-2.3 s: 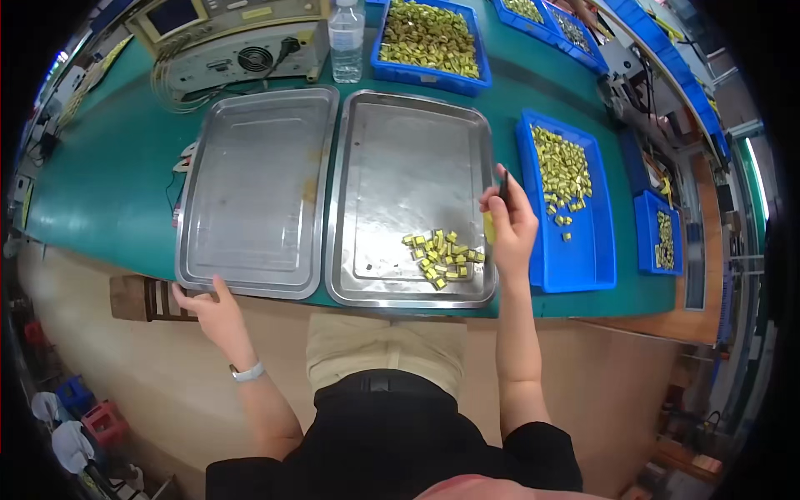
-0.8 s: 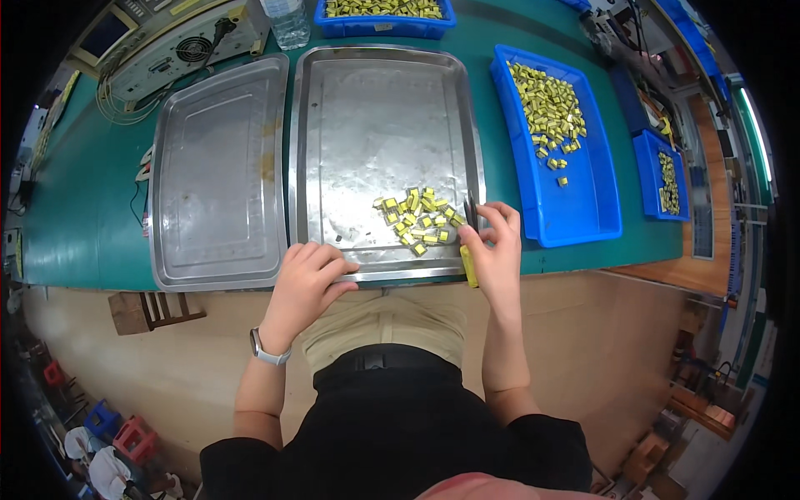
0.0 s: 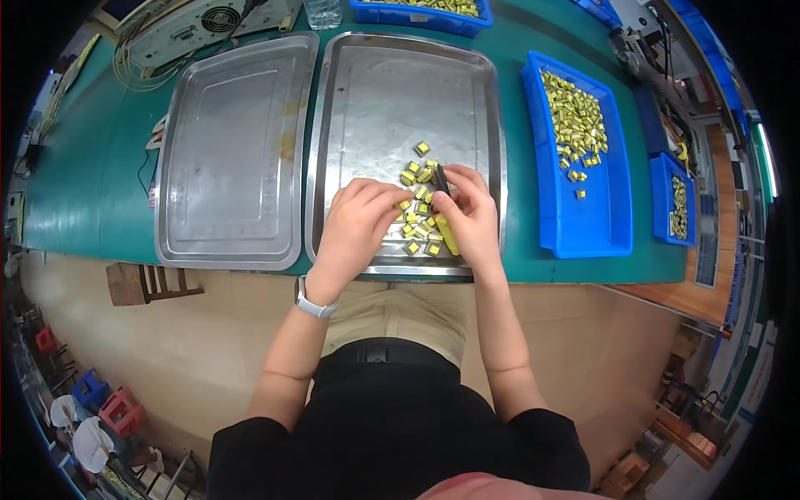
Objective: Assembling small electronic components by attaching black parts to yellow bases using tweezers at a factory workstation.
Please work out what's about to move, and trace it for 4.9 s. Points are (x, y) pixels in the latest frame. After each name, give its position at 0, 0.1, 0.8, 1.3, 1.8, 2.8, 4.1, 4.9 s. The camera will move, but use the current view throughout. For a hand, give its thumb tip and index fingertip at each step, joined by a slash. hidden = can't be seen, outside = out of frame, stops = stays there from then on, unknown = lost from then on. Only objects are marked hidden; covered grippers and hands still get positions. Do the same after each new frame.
black tweezers with yellow handle: (444, 206) (445, 202) (435, 215) (429, 213) (425, 218) (429, 214) (423, 218) (420, 221)
small yellow component: hidden hidden (400, 198) (406, 203) (398, 210) (356, 202) hidden hidden
left hand: (396, 214)/(408, 196) (397, 216)/(409, 201) (396, 207)/(399, 189) (400, 210)/(402, 193) (386, 201)/(406, 201) (371, 211)/(379, 187) (390, 212)/(402, 192) (387, 212)/(415, 198)
right hand: (435, 196)/(438, 172) (436, 193)/(439, 168) (421, 218)/(427, 198) (419, 219)/(424, 200) (416, 225)/(421, 209) (422, 220)/(424, 204) (417, 224)/(420, 204) (413, 229)/(418, 214)

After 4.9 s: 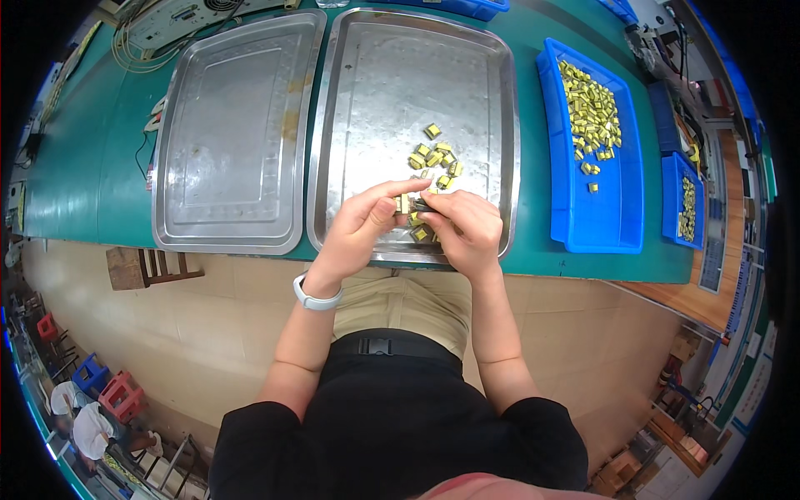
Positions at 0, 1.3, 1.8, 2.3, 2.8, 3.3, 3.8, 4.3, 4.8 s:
black tweezers with yellow handle: (428, 206) (431, 207) (434, 202) (431, 203) (426, 206) (425, 205) (440, 202) (446, 199) (447, 199)
small yellow component: hidden (409, 184) (408, 191) (399, 190) (399, 200) (396, 202) (395, 194) (398, 223) hidden
left hand: (394, 196)/(423, 182) (398, 184)/(412, 169) (397, 195)/(412, 176) (386, 179)/(407, 170) (387, 177)/(403, 192) (388, 180)/(402, 198) (390, 175)/(404, 191) (414, 225)/(402, 217) (400, 187)/(419, 190)
right hand: (420, 215)/(425, 199) (420, 212)/(426, 191) (427, 207)/(432, 186) (425, 208)/(430, 190) (421, 212)/(426, 198) (421, 213)/(427, 199) (430, 205)/(437, 189) (433, 202)/(441, 184) (432, 203)/(442, 183)

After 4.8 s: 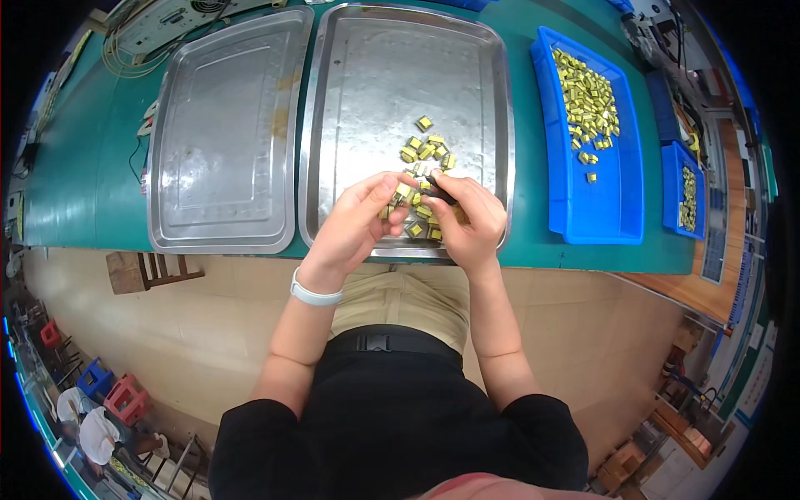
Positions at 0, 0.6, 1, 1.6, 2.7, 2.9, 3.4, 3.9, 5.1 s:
black tweezers with yellow handle: (441, 192) (425, 198) (424, 197) (424, 197) (448, 195) (457, 191) (454, 192) (434, 195) (425, 201)
small yellow component: (405, 191) (393, 185) (400, 187) (400, 189) (362, 177) hidden hidden hidden hidden
small yellow component: hidden hidden hidden hidden (418, 199) (418, 199) (413, 194) (403, 179) (396, 194)
left hand: (392, 181)/(413, 183) (374, 182)/(394, 168) (381, 187)/(398, 173) (382, 185)/(400, 172) (351, 162)/(375, 179) (374, 172)/(387, 187) (416, 202)/(409, 189) (402, 189)/(400, 168) (382, 180)/(403, 182)
right hand: (426, 196)/(435, 176) (420, 204)/(424, 185) (417, 204)/(423, 185) (417, 204)/(422, 185) (432, 196)/(439, 174) (440, 189)/(450, 168) (435, 190)/(447, 167) (422, 200)/(429, 182) (416, 208)/(424, 186)

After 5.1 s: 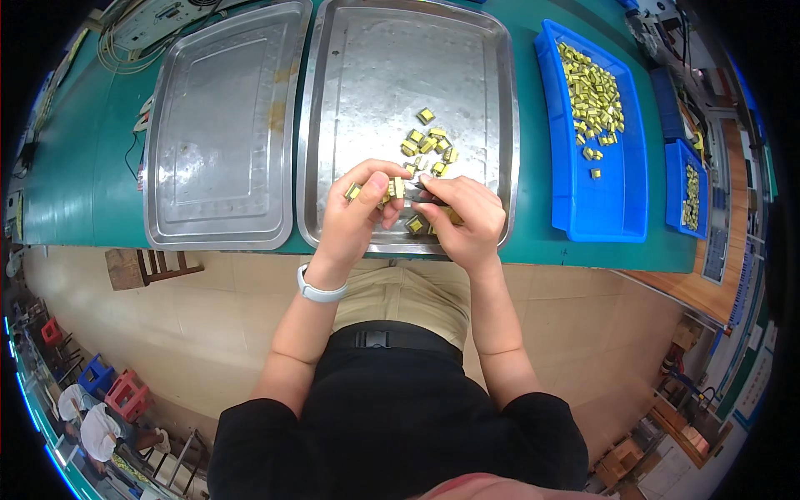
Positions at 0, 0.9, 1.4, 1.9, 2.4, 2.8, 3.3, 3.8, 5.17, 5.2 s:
black tweezers with yellow handle: (426, 196) (449, 189) (448, 187) (428, 189) (427, 186) (432, 191) (420, 198) (454, 188) (464, 182) (463, 182)
small yellow component: (396, 189) (372, 180) hidden hidden hidden hidden hidden hidden hidden hidden
small yellow component: (410, 169) (410, 169) (406, 171) (401, 174) (400, 176) (393, 179) (395, 199) (293, 170) hidden hidden
left hand: (381, 174)/(403, 176) (401, 175)/(399, 161) (405, 181)/(407, 171) (393, 182)/(386, 171) (394, 184)/(387, 173) (379, 171)/(384, 169) (380, 176)/(387, 184) (283, 168)/(289, 164) (395, 212)/(397, 191) (394, 211)/(395, 190)
right hand: (417, 203)/(425, 180) (430, 189)/(442, 168) (428, 189)/(442, 166) (421, 193)/(426, 174) (421, 192)/(426, 174) (418, 198)/(425, 176) (415, 209)/(417, 185) (437, 188)/(445, 166) (446, 182)/(460, 159) (446, 181)/(460, 158)

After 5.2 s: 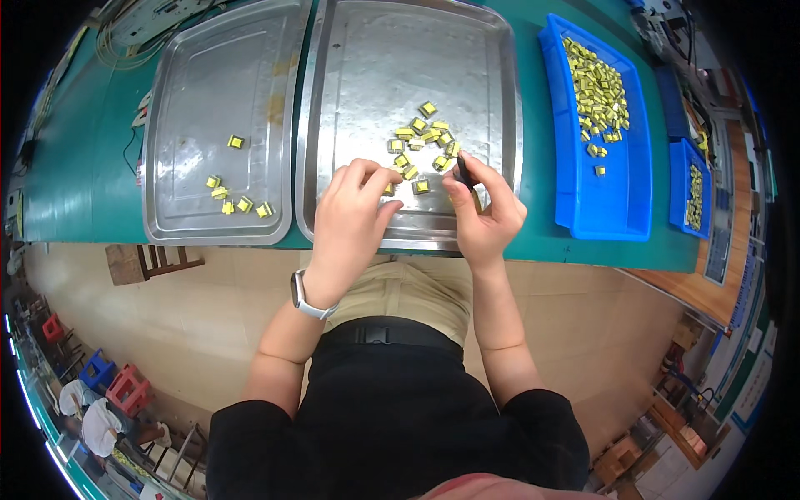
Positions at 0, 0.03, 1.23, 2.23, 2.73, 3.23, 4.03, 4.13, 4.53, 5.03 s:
black tweezers with yellow handle: (466, 177) (465, 178) (411, 195) (414, 201) (410, 202) (410, 200) (453, 187) (450, 186) (422, 189) (418, 192)
small yellow component: (389, 189) (387, 189) (387, 193) (385, 200) (383, 200) (382, 197) (368, 192) (367, 192) (360, 190) (355, 190)
left hand: (395, 207)/(397, 186) (395, 206)/(396, 185) (396, 206)/(390, 178) (371, 190)/(391, 188) (371, 186)/(390, 190) (372, 181)/(389, 186) (391, 189)/(392, 164) (391, 188)/(391, 166) (401, 195)/(388, 168) (403, 202)/(388, 176)
right hand: (448, 177)/(462, 153) (447, 176)/(461, 153) (411, 204)/(414, 185) (410, 211)/(413, 189) (409, 211)/(409, 189) (412, 207)/(414, 188) (430, 184)/(441, 162) (428, 186)/(439, 163) (419, 195)/(422, 179) (414, 199)/(417, 183)

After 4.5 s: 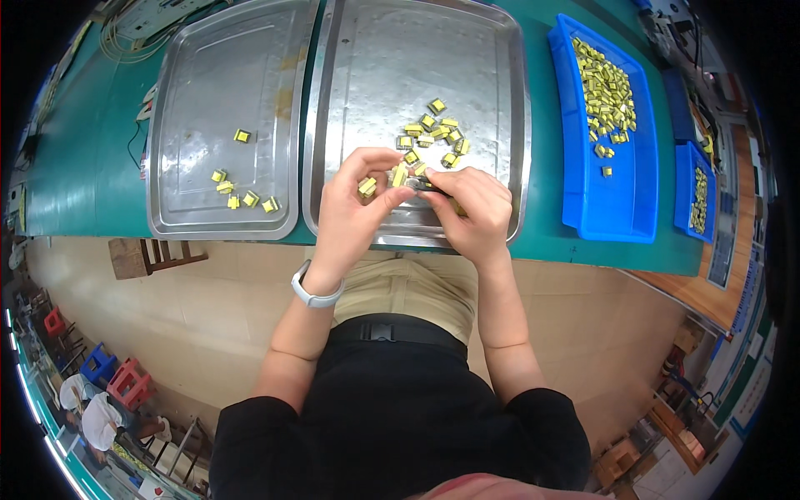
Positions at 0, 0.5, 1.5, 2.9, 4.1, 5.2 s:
black tweezers with yellow handle: (430, 186) (426, 189) (438, 191) (465, 183) (426, 188) (421, 194)
small yellow component: (419, 170) (419, 170) (419, 170) (404, 180) (398, 180) (390, 189)
left hand: (409, 192)/(396, 165) (411, 199)/(395, 172) (393, 184)/(412, 156) (408, 188)/(398, 170) (390, 182)/(412, 165) (377, 164)/(398, 176)
right hand: (426, 192)/(430, 176) (422, 196)/(425, 180) (422, 196)/(429, 175) (439, 180)/(454, 159) (423, 193)/(426, 178) (419, 201)/(421, 181)

